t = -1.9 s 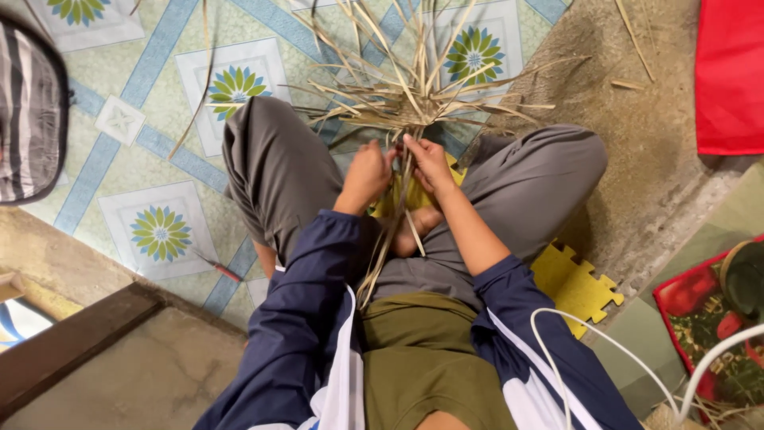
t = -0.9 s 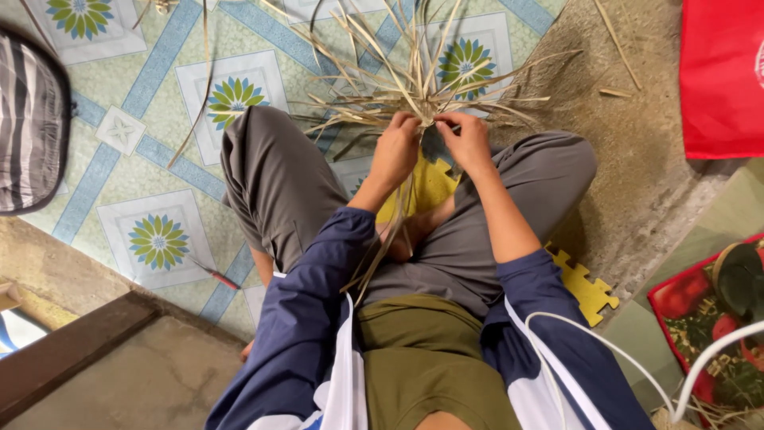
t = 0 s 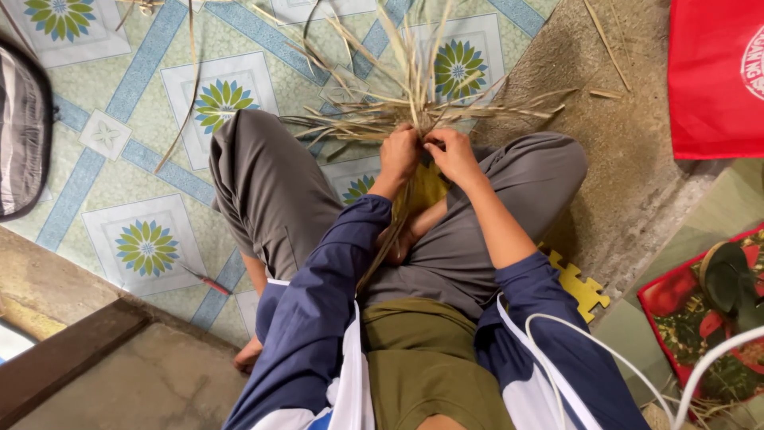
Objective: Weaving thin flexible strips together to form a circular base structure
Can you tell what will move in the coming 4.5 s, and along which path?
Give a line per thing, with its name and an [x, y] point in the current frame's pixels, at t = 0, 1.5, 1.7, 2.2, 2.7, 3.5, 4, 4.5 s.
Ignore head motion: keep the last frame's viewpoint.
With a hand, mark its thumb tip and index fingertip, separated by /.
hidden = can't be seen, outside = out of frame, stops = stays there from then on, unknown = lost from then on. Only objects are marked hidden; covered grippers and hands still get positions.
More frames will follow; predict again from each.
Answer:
woven bundle of dried strips: [420, 124] [397, 125] [391, 123] [406, 103] [401, 110] [400, 125] [395, 123] [395, 138]
long loose dried strip: hidden [674, 140] [621, 154] [589, 227] stops
left hand: [418, 142]/[419, 141] [394, 140]/[386, 142] [373, 138]/[386, 142] [416, 105]/[401, 85] [392, 89]/[392, 86] [393, 128]/[393, 130] [404, 118]/[390, 129] [347, 65]/[375, 128]
right hand: [425, 144]/[422, 136] [739, 161]/[723, 157] [617, 161]/[626, 149] [423, 111]/[418, 115] [418, 119]/[414, 124] [421, 131]/[419, 144] [413, 176]/[403, 179] [412, 196]/[409, 206]

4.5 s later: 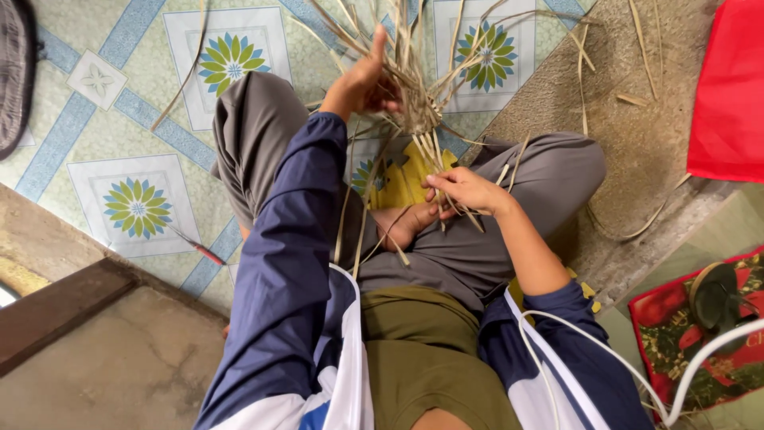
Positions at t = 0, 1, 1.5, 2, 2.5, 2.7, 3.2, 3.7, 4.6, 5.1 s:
woven bundle of dried strips: [419, 115] [429, 98] [419, 100] [421, 104] [425, 115] [429, 116] [428, 111] [431, 116] [414, 113] [405, 114]
left hand: [380, 26]/[400, 101] [434, 106]/[415, 102] [405, 115]/[408, 111] [421, 112]/[417, 112] [430, 124]/[419, 115] [436, 124]/[419, 118] [442, 109]/[426, 116] [448, 120]/[430, 117] [426, 125]/[416, 124] [383, 118]/[390, 124]
right hand: [428, 179]/[421, 189] [432, 164]/[431, 171] [420, 125]/[422, 125] [415, 125]/[420, 113] [421, 165]/[421, 147] [427, 157]/[426, 151] [426, 150]/[447, 127] [425, 183]/[428, 160] [411, 143]/[414, 145] [410, 131]/[406, 133]

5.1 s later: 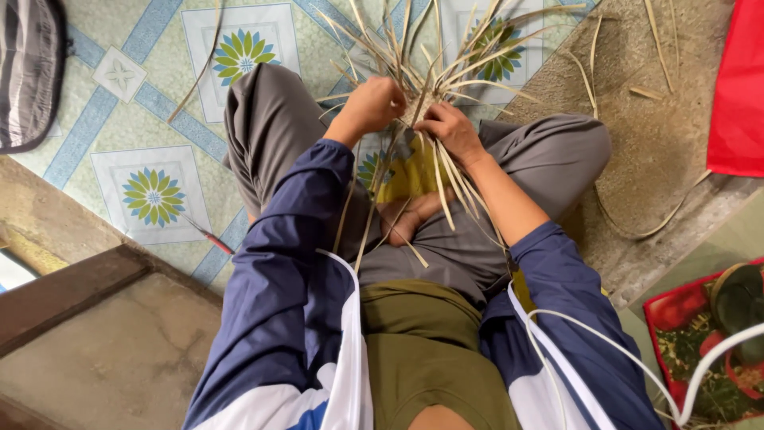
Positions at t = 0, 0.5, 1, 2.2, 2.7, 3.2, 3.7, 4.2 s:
woven bundle of dried strips: [417, 105] [420, 105] [425, 106] [422, 100] [417, 94] [411, 87] [410, 94] [412, 95]
left hand: [394, 108]/[401, 114] [409, 124]/[410, 124] [419, 122]/[416, 123] [406, 116]/[406, 113] [408, 115]/[404, 112] [416, 102]/[408, 98] [413, 99]/[400, 110] [409, 116]/[405, 103]
right hand: [421, 122]/[417, 123] [418, 129]/[419, 124] [418, 130]/[421, 123] [446, 102]/[448, 119] [425, 112]/[434, 93] [413, 100]/[417, 83] [415, 96]/[413, 95] [416, 100]/[417, 95]

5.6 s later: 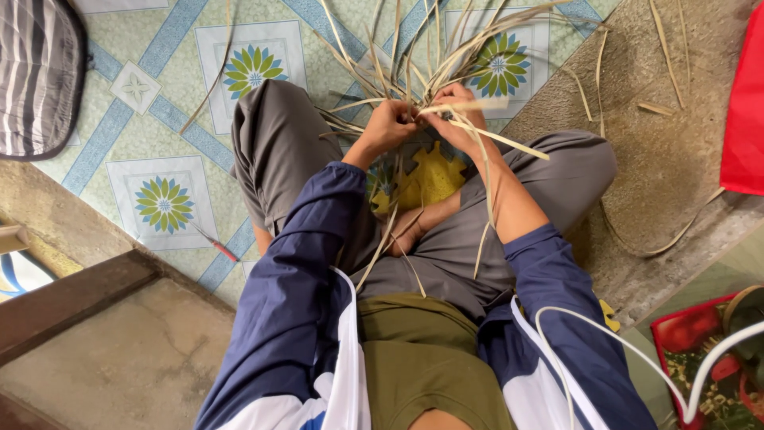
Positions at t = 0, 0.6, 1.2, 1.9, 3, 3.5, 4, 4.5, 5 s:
right hand: [424, 112]/[431, 106] [427, 129]/[422, 129] [432, 115]/[427, 113] [425, 114]/[427, 105] [419, 130]/[421, 121] [429, 122]/[425, 109] [428, 117]/[434, 105] [423, 122]/[438, 101] [425, 120]/[437, 114]

